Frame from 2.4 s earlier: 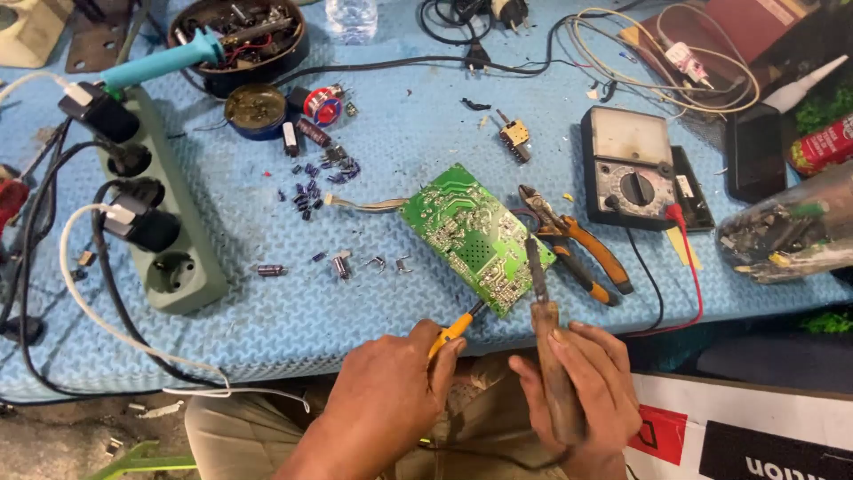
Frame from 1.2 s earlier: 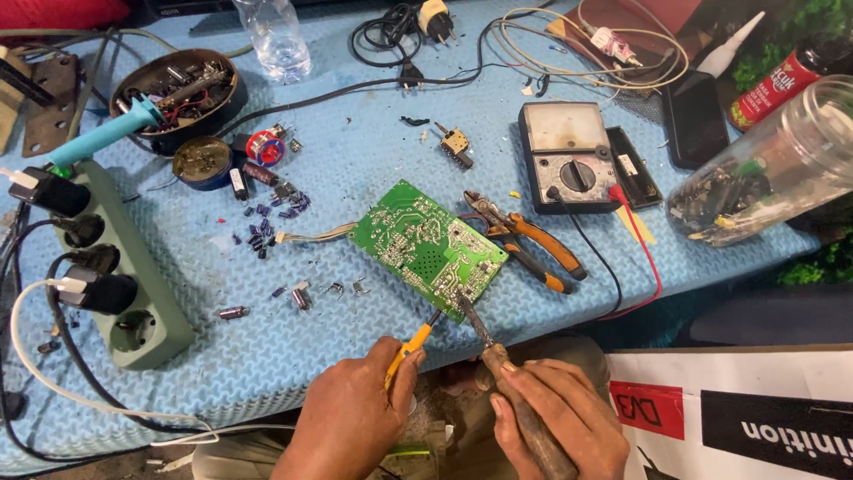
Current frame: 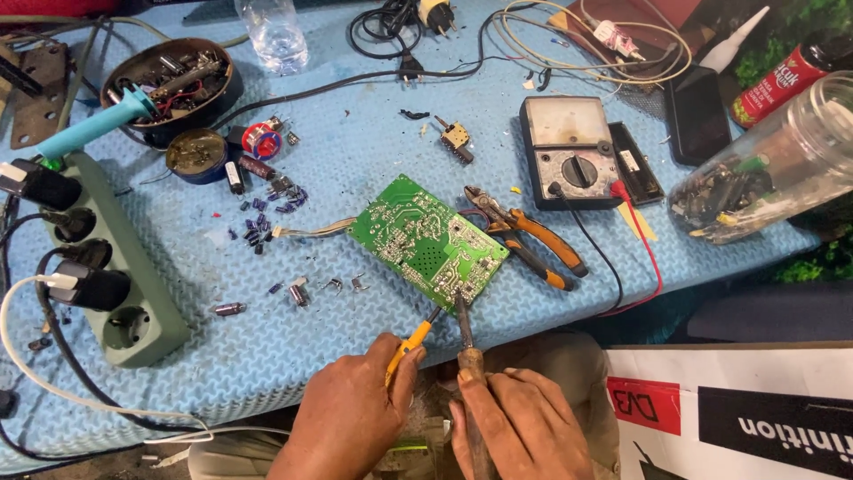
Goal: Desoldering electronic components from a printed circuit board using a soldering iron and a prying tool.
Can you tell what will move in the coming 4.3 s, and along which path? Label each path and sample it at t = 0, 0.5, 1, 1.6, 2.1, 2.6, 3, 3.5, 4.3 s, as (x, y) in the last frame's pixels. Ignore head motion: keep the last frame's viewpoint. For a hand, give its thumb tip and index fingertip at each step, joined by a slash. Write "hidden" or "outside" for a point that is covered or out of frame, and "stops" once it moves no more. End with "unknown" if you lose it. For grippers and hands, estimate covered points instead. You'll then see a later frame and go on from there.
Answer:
wooden-handled soldering iron: (473, 384) (489, 386) (487, 384) (487, 382) (496, 379) (511, 374) (527, 372) (491, 322) (491, 299)
yellow-handled screwdriver: (414, 340) (415, 338) (416, 341) (416, 340) (416, 336) (412, 328) (412, 329) (407, 342) (396, 336)
left hand: (418, 361)/(395, 363) (417, 360)/(395, 362) (420, 361)/(396, 367) (420, 360)/(396, 364) (422, 363)/(387, 360) (414, 357)/(382, 356) (416, 354)/(379, 352) (413, 363)/(378, 366) (406, 362)/(372, 366)
right hand: (455, 407)/(463, 376) (476, 406)/(477, 377) (475, 405)/(478, 378) (476, 403)/(480, 377) (485, 401)/(487, 372) (498, 393)/(502, 369) (517, 398)/(522, 370) (452, 347)/(474, 322) (455, 315)/(477, 307)

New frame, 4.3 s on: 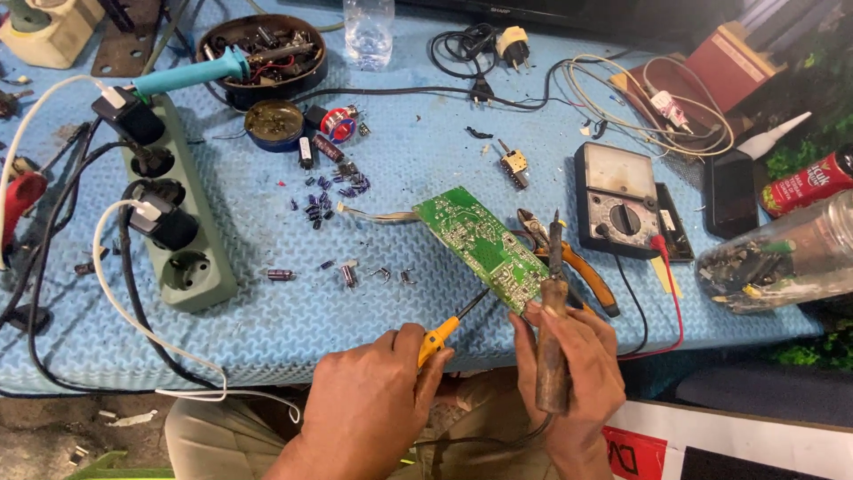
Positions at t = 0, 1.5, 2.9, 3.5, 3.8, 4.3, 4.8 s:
wooden-handled soldering iron: (553, 315) (529, 331) (550, 375) stops
yellow-handled screwdriver: (441, 333) (456, 324) stops
left hand: (448, 360)/(413, 357) (460, 343)/(432, 339) stops
right hand: (512, 323)/(542, 318) (491, 340)/(516, 337) (540, 387)/(550, 359) (532, 390)/(545, 362) (532, 391)/(547, 362) (535, 390)/(546, 362) (531, 391)/(547, 372)

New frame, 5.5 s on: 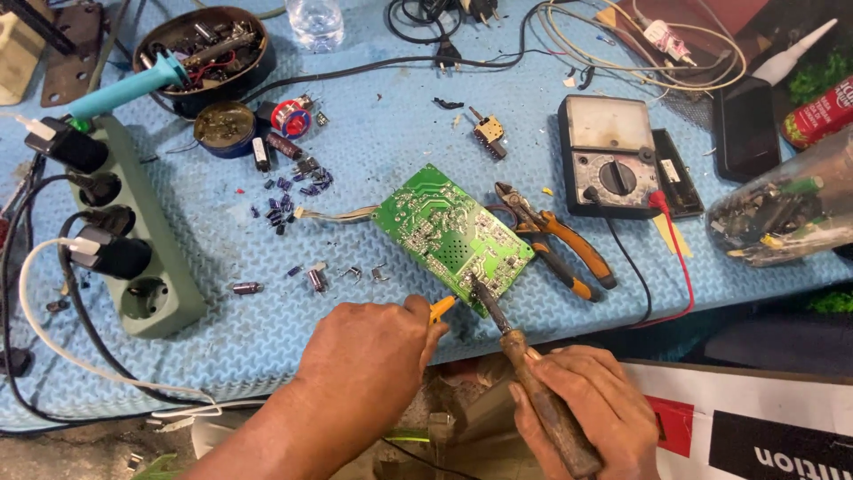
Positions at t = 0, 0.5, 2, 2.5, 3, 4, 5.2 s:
wooden-handled soldering iron: (530, 372) (545, 366) (545, 361) (545, 359) (550, 358) (544, 365) (542, 361)
yellow-handled screwdriver: (440, 308) (441, 303) (441, 299) (443, 298) (448, 293) hidden (453, 290)
left hand: (445, 333)/(405, 333) (440, 326)/(407, 329) (438, 320)/(402, 329) (439, 320)/(399, 333) (444, 318)/(402, 329) (422, 302)/(413, 312) (431, 313)/(408, 336)
right hand: (514, 388)/(534, 369) (524, 384)/(539, 361) (536, 387)/(539, 359) (537, 387)/(537, 357) (542, 390)/(547, 360) (531, 386)/(536, 360) (528, 382)/(545, 357)

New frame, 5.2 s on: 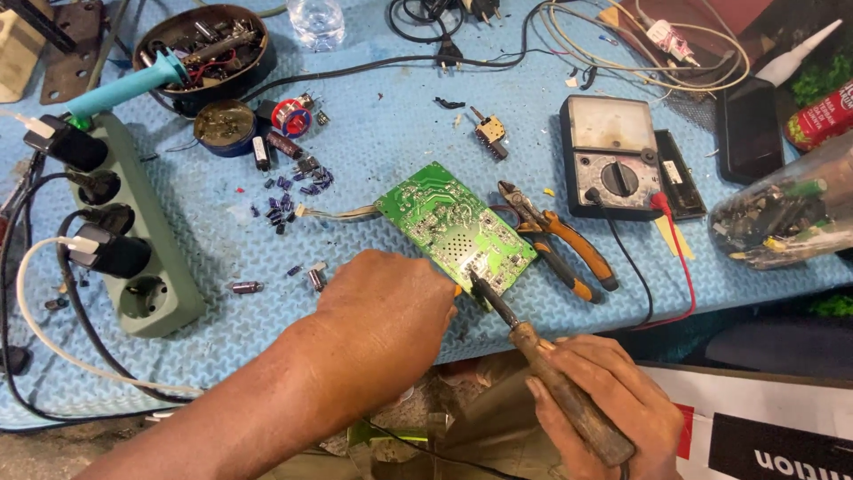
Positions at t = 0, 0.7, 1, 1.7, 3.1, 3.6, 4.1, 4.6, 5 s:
yellow-handled screwdriver: (456, 291) hidden hidden (458, 289) (452, 294) (434, 308) (437, 308) (441, 304) (442, 296)
left hand: (433, 314)/(410, 337) (415, 314)/(414, 330) (413, 316)/(415, 329) (421, 314)/(420, 325) (446, 318)/(404, 337) (440, 330)/(402, 330) (445, 329)/(413, 321) (445, 326)/(411, 328) (441, 323)/(409, 329)
right hand: (531, 385)/(548, 360) (536, 392)/(548, 358) (539, 387)/(548, 357) (522, 384)/(529, 361) (547, 385)/(557, 350) (547, 383)/(555, 349) stops

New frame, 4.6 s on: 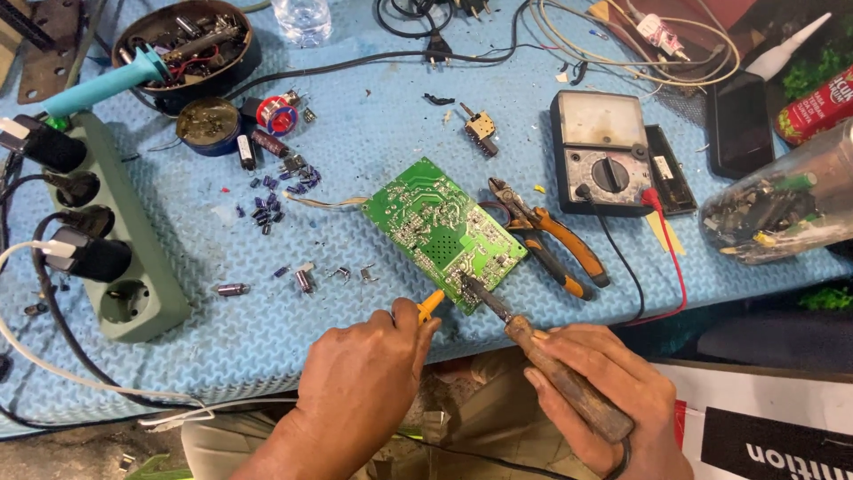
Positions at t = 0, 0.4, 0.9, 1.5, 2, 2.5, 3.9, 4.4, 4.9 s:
wooden-handled soldering iron: (542, 351) (542, 351) (553, 339) (559, 356) (549, 351) (531, 348) (552, 377) (566, 331) (503, 294)
yellow-handled screwdriver: (429, 305) (428, 298) (434, 281) (433, 281) (433, 282) (432, 289) (345, 154) (375, 190) (375, 190)
left hand: (433, 328)/(398, 331) (429, 325)/(396, 332) (434, 300)/(390, 311) (399, 273)/(405, 295) (415, 291)/(374, 315) (426, 310)/(389, 334) (344, 171)/(323, 169) (366, 258)/(359, 240) (428, 318)/(424, 301)
right hand: (537, 381)/(539, 347) (534, 381)/(538, 346) (544, 366)/(555, 335) (551, 378)/(562, 351) (541, 376)/(555, 346) (525, 372)/(533, 342) (545, 396)/(557, 367) (534, 367)/(559, 337) (470, 315)/(488, 294)

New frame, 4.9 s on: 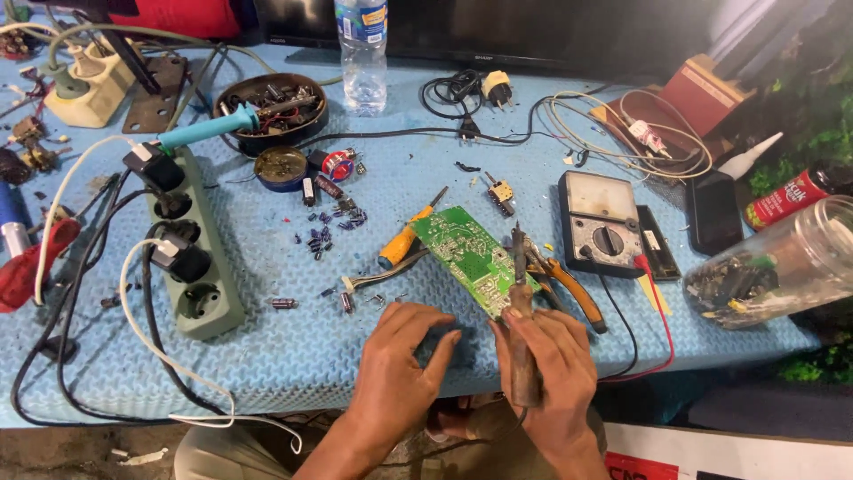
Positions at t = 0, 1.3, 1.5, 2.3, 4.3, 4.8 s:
green circuit board: (476, 261) (466, 256) (467, 257) (472, 263) (422, 273) (422, 273)
wooden-handled soldering iron: (522, 317) (515, 315) (515, 316) (515, 327) (275, 168) (286, 167)
left hand: (458, 334)/(454, 321) (478, 308)/(466, 299) (475, 306)/(465, 302) (463, 306)/(464, 324) unknown
right hand: (492, 335)/(512, 315) (484, 331)/(507, 318) (483, 332)/(507, 318) (483, 337)/(506, 328) (271, 186)/(281, 159) (279, 181)/(285, 157)

